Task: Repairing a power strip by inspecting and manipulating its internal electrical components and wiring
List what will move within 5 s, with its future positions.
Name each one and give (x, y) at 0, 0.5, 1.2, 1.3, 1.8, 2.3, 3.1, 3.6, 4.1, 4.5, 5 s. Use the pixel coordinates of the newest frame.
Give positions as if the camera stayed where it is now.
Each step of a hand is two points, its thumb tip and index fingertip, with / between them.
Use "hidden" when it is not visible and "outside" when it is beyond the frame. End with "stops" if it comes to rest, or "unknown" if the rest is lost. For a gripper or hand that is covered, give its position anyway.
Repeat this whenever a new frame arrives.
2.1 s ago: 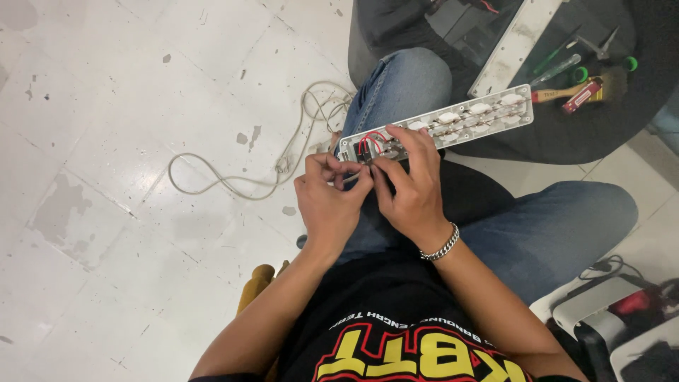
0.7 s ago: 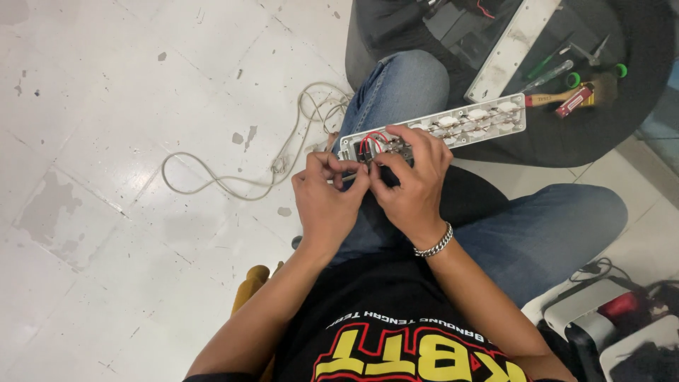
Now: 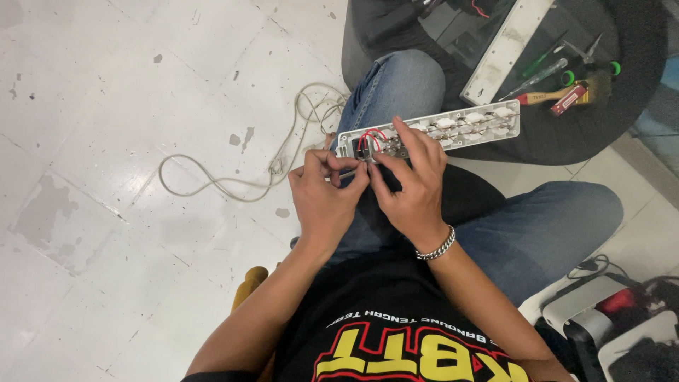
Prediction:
left hand: (364, 168)/(336, 170) (364, 167)/(335, 169) (365, 167)/(338, 172) (366, 168)/(339, 174) (370, 173)/(351, 174) (371, 172)/(359, 166) (376, 172)/(363, 166) stops
right hand: (369, 161)/(375, 158) (368, 155)/(372, 152) (373, 158)/(380, 158) (373, 159)/(381, 159) (381, 163)/(383, 165) (379, 168)/(377, 167) (383, 170)/(377, 164) (377, 169)/(381, 166) (380, 174)/(384, 172) (385, 170)/(385, 165) (382, 166)/(385, 167)

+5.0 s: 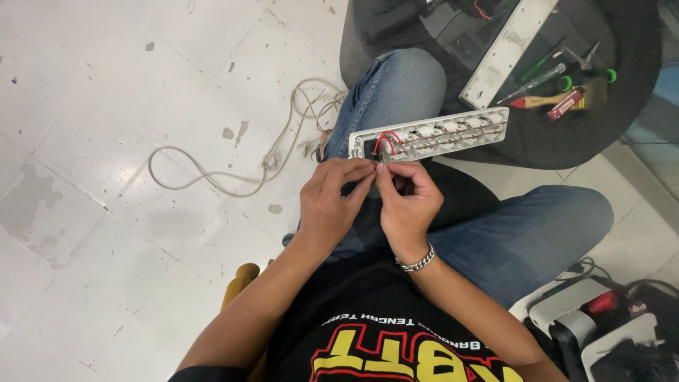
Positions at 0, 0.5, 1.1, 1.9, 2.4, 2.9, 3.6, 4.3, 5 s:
open white power strip with red wires: (429, 136) (431, 139) (433, 138) (441, 140) (440, 144) (443, 143) (442, 143) (446, 145) (442, 149)
left hand: (375, 169)/(366, 165) (378, 167)/(366, 161) (377, 165)/(369, 162) (371, 164)/(367, 136) (371, 166)/(364, 134) (371, 166)/(363, 133) (371, 167)/(362, 138) (370, 160)/(363, 127) (369, 163)/(362, 131)

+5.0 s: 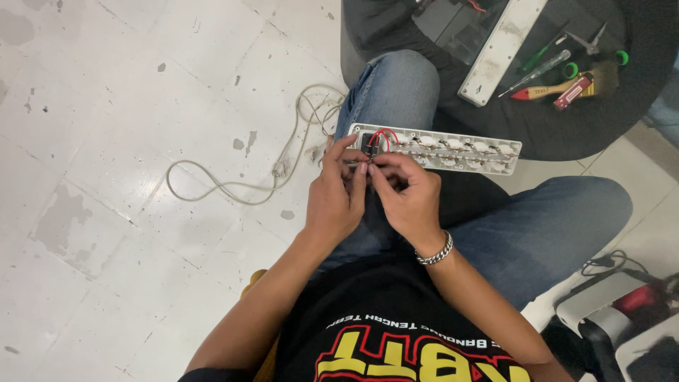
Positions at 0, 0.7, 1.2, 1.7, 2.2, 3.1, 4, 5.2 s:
open white power strip with red wires: (434, 149) (430, 149) (430, 148) (430, 149) (432, 149) (424, 148) (418, 159) (417, 160)
left hand: (361, 167)/(352, 136) (369, 166)/(359, 135) (371, 165)/(367, 155) (374, 164)/(364, 154) (373, 165)/(353, 155) (371, 168)/(372, 159) (377, 151)/(375, 149) (374, 147)/(371, 149)
right hand: (372, 167)/(372, 159) (378, 160)/(377, 162) (378, 161)/(381, 165) (381, 163)/(383, 168) (378, 164)/(380, 169) (384, 158)/(385, 162) (386, 155)/(390, 153) (386, 167)/(382, 151)

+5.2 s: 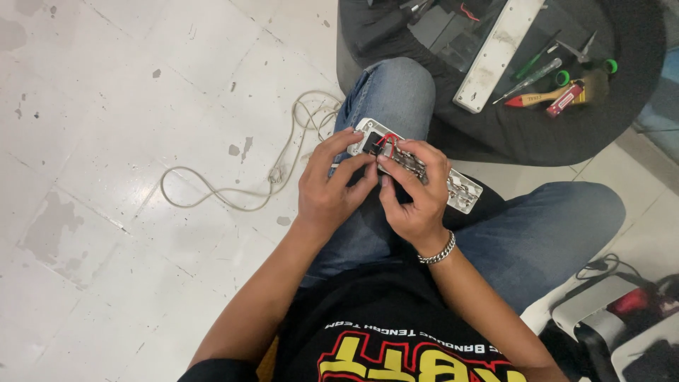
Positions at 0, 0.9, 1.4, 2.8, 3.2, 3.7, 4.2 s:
right hand: (383, 174)/(380, 158) (381, 145)/(386, 145) (375, 149)/(378, 148) (383, 156)/(385, 160) (387, 150)/(388, 151) (384, 150)/(384, 158) (382, 149)/(380, 154)

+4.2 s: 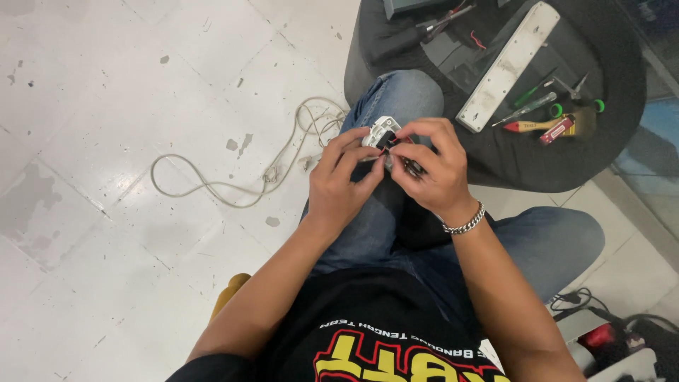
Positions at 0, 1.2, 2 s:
left hand: (380, 153)/(374, 152) (393, 155)/(386, 145) (393, 150)/(385, 146)

